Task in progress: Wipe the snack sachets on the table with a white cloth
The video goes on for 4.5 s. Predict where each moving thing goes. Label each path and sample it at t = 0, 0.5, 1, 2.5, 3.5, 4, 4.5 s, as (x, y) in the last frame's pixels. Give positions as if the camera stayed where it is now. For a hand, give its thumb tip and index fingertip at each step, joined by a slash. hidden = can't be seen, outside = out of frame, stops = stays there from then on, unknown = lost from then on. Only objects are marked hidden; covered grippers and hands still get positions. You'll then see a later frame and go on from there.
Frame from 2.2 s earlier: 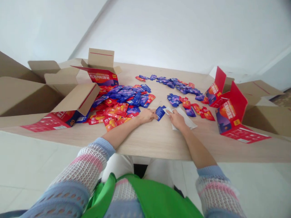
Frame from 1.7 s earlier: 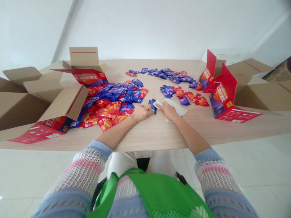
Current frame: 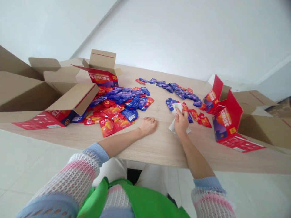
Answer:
white cloth: (177, 119) (186, 111) (181, 114) (182, 118) (174, 128) (175, 126) (178, 125)
blue snack sachet: (171, 105) (173, 104) (170, 103) (159, 128) (160, 126) stops
left hand: (156, 123)/(154, 124) (178, 111)/(178, 103) (171, 108)/(172, 105) (156, 126)/(163, 127) (157, 134)/(161, 118) stops
right hand: (177, 114)/(177, 108) (186, 112)/(189, 104) (184, 112)/(183, 106) (183, 113)/(183, 108) (165, 129)/(159, 127) (165, 126)/(159, 125) (168, 122)/(162, 120)

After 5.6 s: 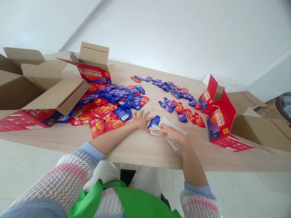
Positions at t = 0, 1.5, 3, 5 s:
white cloth: (171, 131) (171, 128) (167, 124) (176, 125)
left hand: (150, 134)/(155, 117) (149, 134)/(154, 117) (152, 124)/(149, 119) (147, 120)/(145, 125)
right hand: (163, 134)/(155, 131) (161, 129)/(153, 127) (157, 120)/(153, 113) (164, 121)/(160, 115)

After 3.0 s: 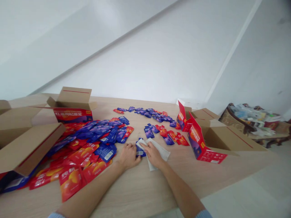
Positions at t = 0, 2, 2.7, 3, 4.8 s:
white cloth: (156, 152) (164, 151) (153, 156) (163, 153) (160, 159)
blue snack sachet: (140, 149) (142, 150) (138, 155) (142, 153) (141, 149)
left hand: (140, 157)/(137, 152) (135, 154)/(133, 159) (133, 154)/(137, 155) (131, 153)/(134, 153) (133, 153)/(132, 153)
right hand: (146, 151)/(140, 143) (153, 150)/(148, 144) (142, 158)/(139, 150) (152, 146)/(150, 143) (151, 158)/(147, 153)

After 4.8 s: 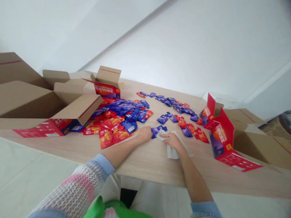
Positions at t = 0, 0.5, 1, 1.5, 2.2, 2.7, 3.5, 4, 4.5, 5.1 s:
white cloth: (174, 144) (178, 144) (178, 144) (180, 145) (179, 143) (173, 137) (172, 136) (177, 143) (175, 140) (169, 140)
blue snack sachet: (157, 131) (127, 116) (123, 118) (118, 120) stops
blue snack sachet: (163, 119) (163, 119) (163, 119) (163, 119) (164, 118) (162, 128) (160, 136) (159, 137) (158, 136) (161, 132)
left hand: (150, 132)/(149, 131) (121, 116)/(121, 117) unknown
right hand: (165, 141)/(162, 136) (170, 138)/(169, 132) (171, 140)/(170, 133) (172, 140)/(170, 133) (170, 137)/(171, 130) (170, 132)/(178, 122) (175, 129)/(178, 125) (167, 134)/(167, 131) (163, 134)/(161, 130) (161, 141)/(158, 139)

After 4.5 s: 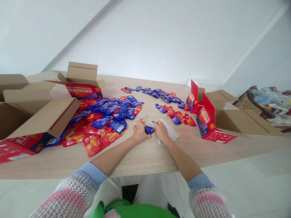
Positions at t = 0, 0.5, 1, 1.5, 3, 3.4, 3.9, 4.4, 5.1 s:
white cloth: (166, 130) (160, 132) (173, 130) (156, 132) (157, 131) (176, 129) (158, 128) (170, 126) (156, 128)
left hand: (150, 135)/(143, 120) (149, 136)/(147, 125) (150, 135)/(147, 126) (150, 135)/(148, 122) (149, 135)/(144, 118) (149, 134)/(146, 121) (148, 134)/(143, 117) (149, 133)/(143, 118) (149, 134)/(141, 116)
right hand: (154, 127)/(152, 123) (153, 134)/(150, 133) (164, 123)/(165, 120) (148, 128)/(147, 124) (154, 133)/(154, 136) (165, 122)/(167, 124) (148, 131)/(146, 124) (161, 121)/(162, 120) (147, 130)/(145, 126)

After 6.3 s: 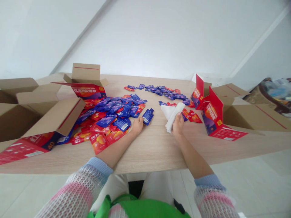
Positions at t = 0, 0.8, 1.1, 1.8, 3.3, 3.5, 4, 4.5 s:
white cloth: (171, 115) (170, 121) (164, 119) (166, 118) (155, 121) (163, 118) (150, 122) (159, 125)
blue snack sachet: (148, 116) (158, 127) (151, 121) (155, 127) (150, 127) (152, 126) (150, 122) (148, 117)
left hand: (143, 117)/(147, 122) (152, 127)/(156, 127) (147, 125)/(151, 122) (151, 128)/(155, 126) (150, 126)/(153, 123) (150, 128)/(153, 125) (144, 120)/(149, 119) (146, 124)/(147, 121)
right hand: (179, 114)/(174, 113) (163, 116)/(163, 114) (166, 116)/(165, 112) (160, 118)/(158, 115) (151, 125)/(147, 122) (155, 120)/(154, 116) (150, 129)/(145, 131) (161, 119)/(162, 122)

